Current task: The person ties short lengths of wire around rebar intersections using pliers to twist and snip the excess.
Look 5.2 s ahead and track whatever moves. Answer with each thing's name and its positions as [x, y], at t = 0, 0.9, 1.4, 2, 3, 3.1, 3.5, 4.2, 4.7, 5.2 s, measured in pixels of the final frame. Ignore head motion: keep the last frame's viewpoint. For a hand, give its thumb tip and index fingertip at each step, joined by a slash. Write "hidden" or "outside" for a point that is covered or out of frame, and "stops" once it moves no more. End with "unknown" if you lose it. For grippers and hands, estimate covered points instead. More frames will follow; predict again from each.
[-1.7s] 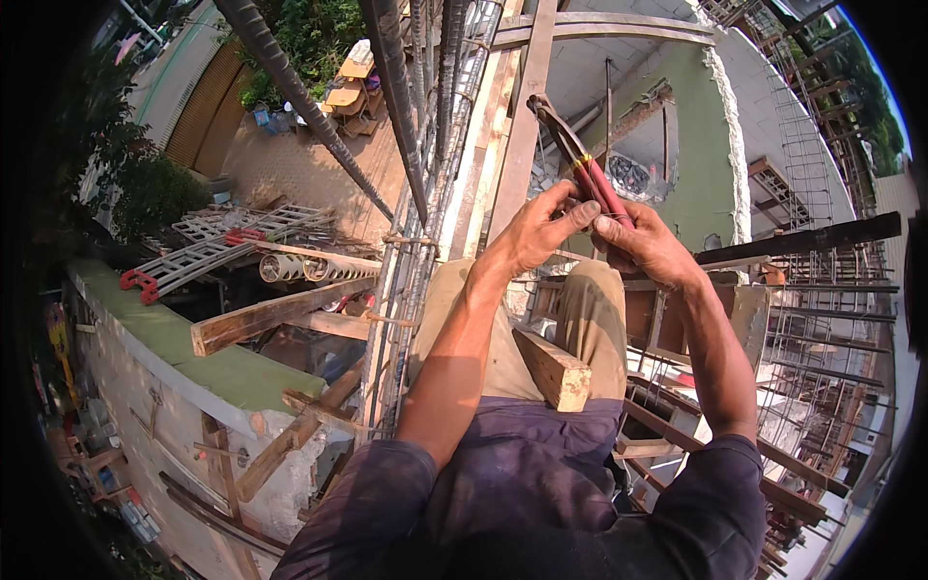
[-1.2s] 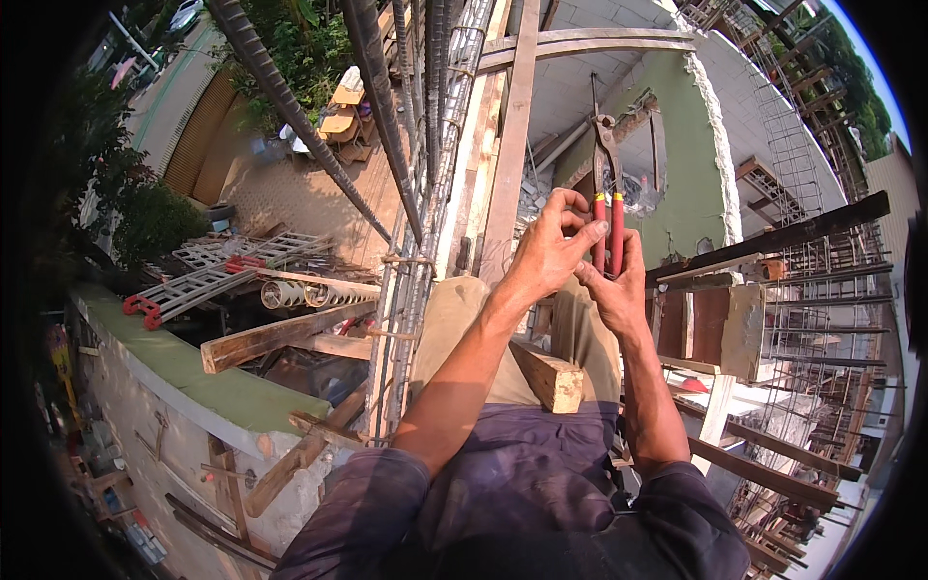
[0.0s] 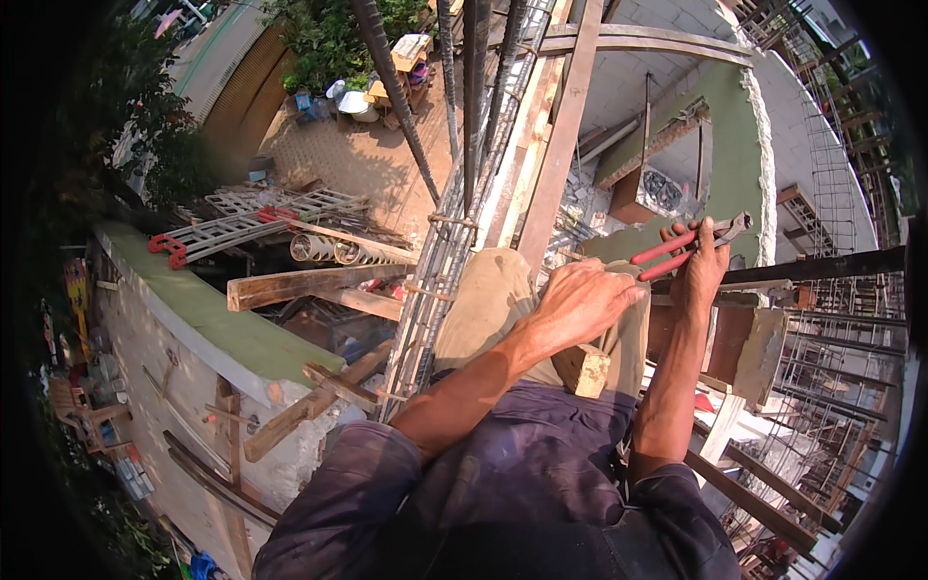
red-handled pliers: [693, 242] [669, 232] [673, 281] [659, 250] [590, 77] [572, 54] [524, 79] [520, 100] hidden hidden
short length of tie wire: [642, 278] [615, 232] [579, 212] [640, 269] [539, 208] [564, 211] [559, 232] [577, 229] [553, 215] [522, 223]
left hand: [636, 292]/[618, 294] [601, 223]/[609, 253] [556, 207]/[563, 231] [635, 289]/[624, 272] [534, 238]/[548, 233] [555, 255]/[567, 244] [558, 278]/[568, 268] [570, 261]/[572, 256] [546, 263]/[552, 247] [543, 246]/[545, 243]
right hand: [709, 219]/[704, 222] [698, 201]/[682, 203] [672, 213]/[672, 222] [661, 194]/[660, 193] [584, 68]/[587, 65] [566, 44]/[572, 42] [509, 79]/[520, 79] [571, 201]/[570, 189] [559, 152]/[555, 138] [516, 200]/[511, 192]

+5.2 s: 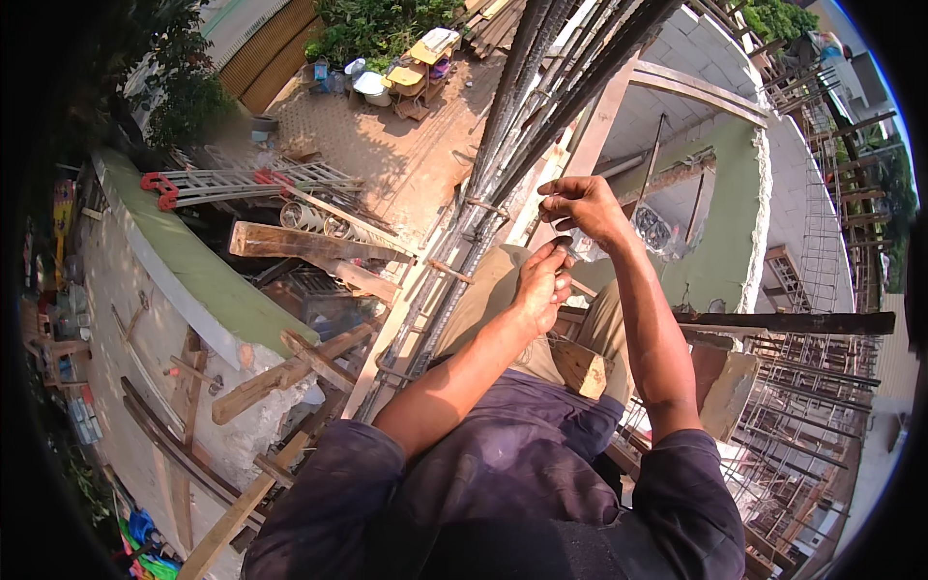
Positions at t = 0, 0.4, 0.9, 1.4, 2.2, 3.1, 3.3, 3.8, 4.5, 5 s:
short length of tie wire: [548, 225] [538, 218] [535, 228] [530, 240] [515, 216] [527, 201] [524, 202] [525, 212] [519, 218] [512, 207]
left hand: [563, 250]/[565, 247] [536, 248]/[535, 245] [540, 254]/[541, 250] [562, 255]/[564, 249] [532, 222]/[531, 217] [527, 208]/[529, 199] [525, 207]/[522, 196] [567, 236]/[559, 233] [520, 229]/[514, 223] [518, 209]/[526, 199]
right hand: [547, 202]/[542, 194] [553, 191]/[560, 187] [538, 199]/[550, 207] [540, 235]/[535, 227] [520, 209]/[521, 205] [539, 180]/[547, 182] [536, 195]/[540, 201] [541, 211]/[532, 203] [533, 201]/[539, 211] [560, 103]/[573, 92]

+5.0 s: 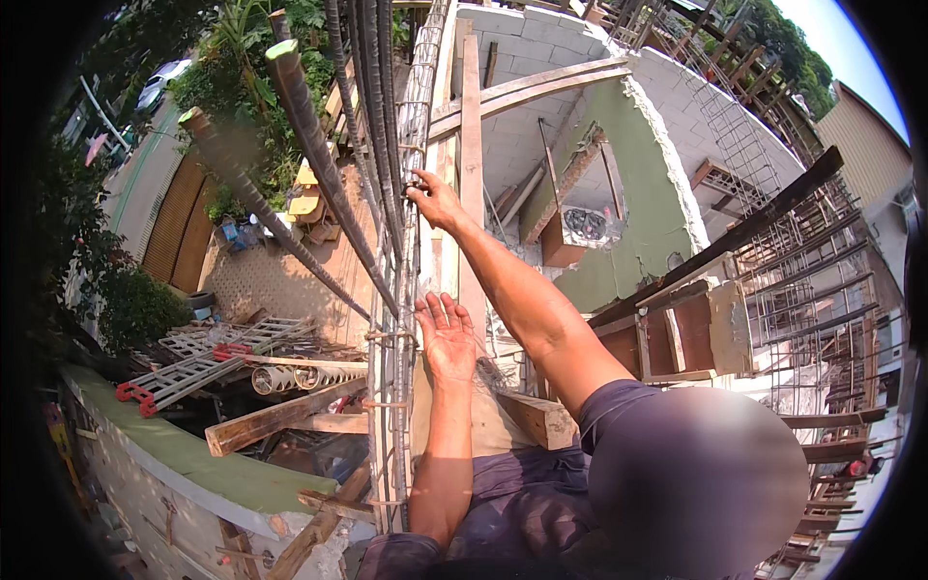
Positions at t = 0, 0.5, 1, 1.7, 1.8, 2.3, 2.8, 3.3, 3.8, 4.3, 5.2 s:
red-handled pliers: [412, 183] [451, 159] [518, 289] [470, 285] [467, 286] [461, 301] [460, 312] [456, 320] [468, 310] [472, 314] [476, 315]
left hand: [417, 315]/[420, 302] [412, 316]/[424, 313] [401, 305]/[410, 313] [431, 301]/[439, 310] [437, 304]/[444, 312] [447, 313]/[458, 318] [445, 317]/[457, 316] [453, 303]/[448, 304] [436, 290]/[458, 296] [430, 286]/[450, 304] [439, 286]/[457, 299]
right hand: [409, 192]/[418, 172] [467, 123]/[467, 129] [499, 247]/[493, 259] [483, 295]/[453, 278] [481, 293]/[449, 280] [475, 303]/[442, 291] [478, 317]/[447, 299] [462, 335]/[463, 327] [490, 324]/[497, 308] [514, 335]/[513, 316] [513, 330]/[523, 317]

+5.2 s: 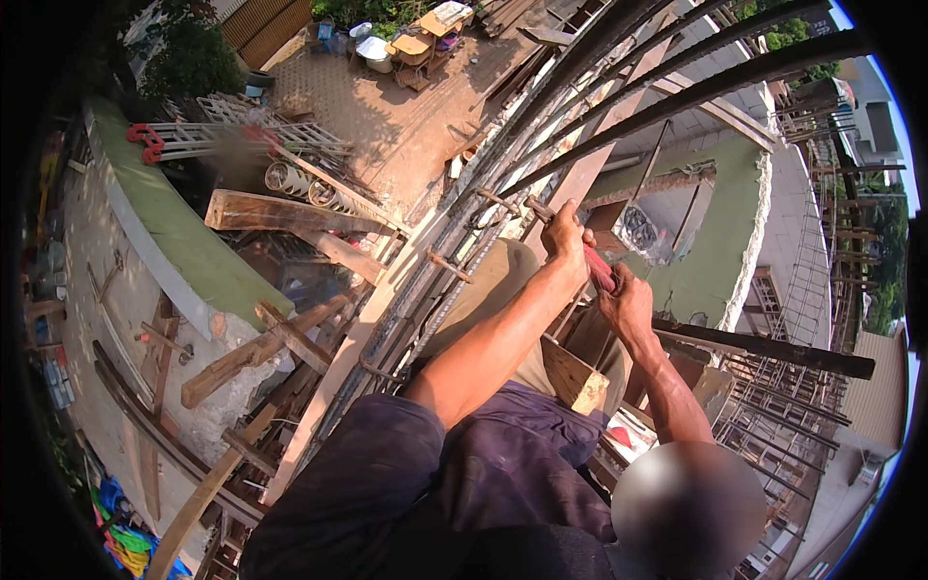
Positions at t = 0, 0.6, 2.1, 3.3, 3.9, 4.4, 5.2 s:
left hand: [568, 196]/[573, 218] [569, 189]/[575, 218] [582, 194]/[579, 222] [571, 193]/[581, 217] [575, 198]/[575, 223] [550, 189]/[553, 221] [570, 192]/[575, 218]
right hand: [598, 281]/[612, 277] [606, 276]/[621, 257] [592, 287]/[599, 293] [609, 272]/[578, 307] [582, 284]/[592, 278] [572, 289]/[607, 255] [622, 269]/[597, 291]

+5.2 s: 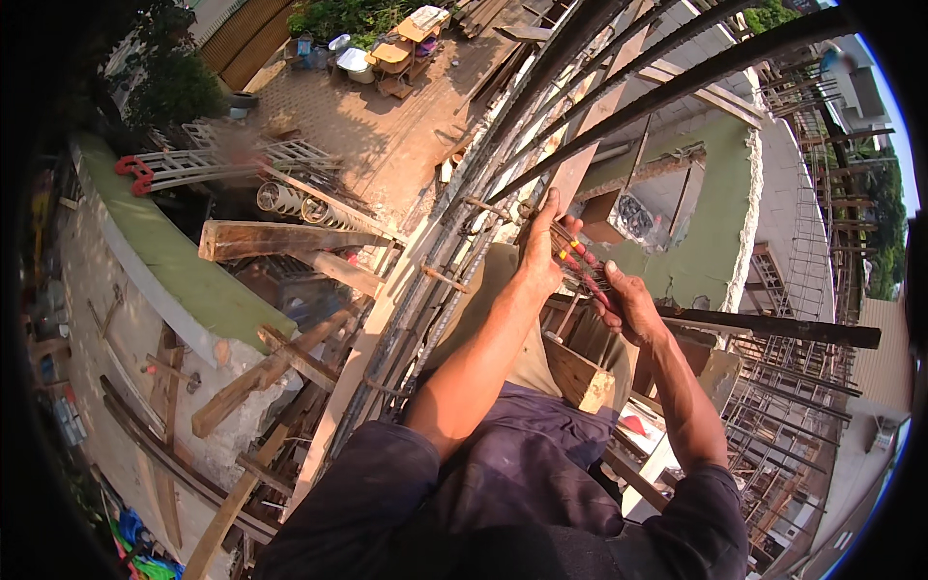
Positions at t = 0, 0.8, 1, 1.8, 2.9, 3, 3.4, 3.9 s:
red-handled pliers: [567, 251] [568, 258] [565, 253] [568, 255] [582, 232] [584, 230] [576, 237] [573, 239]
dark coil of wire: hidden hidden hidden hidden hidden hidden [706, 352] [661, 308]
left hand: [552, 190]/[560, 215] [556, 197]/[568, 222] [541, 195]/[561, 221] [538, 192]/[553, 221] [526, 179]/[550, 207] [523, 178]/[550, 206] [522, 181]/[541, 210] [520, 182]/[539, 210]
right hand: [613, 262]/[590, 286] [604, 280]/[588, 313] [587, 294]/[598, 265] [576, 307]/[598, 275] [611, 278]/[575, 268] [584, 283]/[570, 273] [760, 293]/[748, 301] [651, 325]/[670, 300]

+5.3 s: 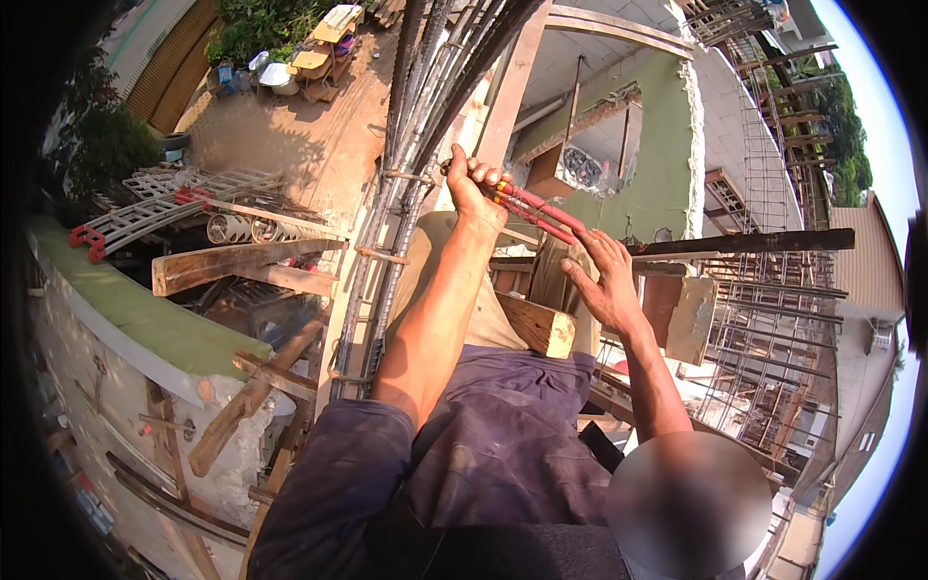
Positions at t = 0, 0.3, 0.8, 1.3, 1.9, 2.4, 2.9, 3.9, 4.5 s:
red-handled pliers: [510, 194] [501, 203] [510, 195] [511, 193] [500, 205] [502, 205] [499, 205] [526, 111] [540, 37]
short length of tie wire: hidden [610, 228] [724, 319] hidden hidden hidden hidden hidden hidden
left hand: [449, 144]/[469, 168] [450, 146]/[467, 173] [450, 146]/[471, 169] [453, 146]/[472, 167] [453, 147]/[468, 175] [455, 150]/[478, 176] [448, 171]/[478, 179] [458, 207]/[500, 216] [449, 209]/[492, 223]
right hand: [573, 262]/[581, 237] [614, 235]/[606, 246] [722, 334]/[715, 350] [638, 336]/[650, 320] [597, 253]/[593, 265] [526, 241]/[534, 204] [525, 240]/[524, 228] [531, 149]/[538, 149] [503, 42]/[506, 34]

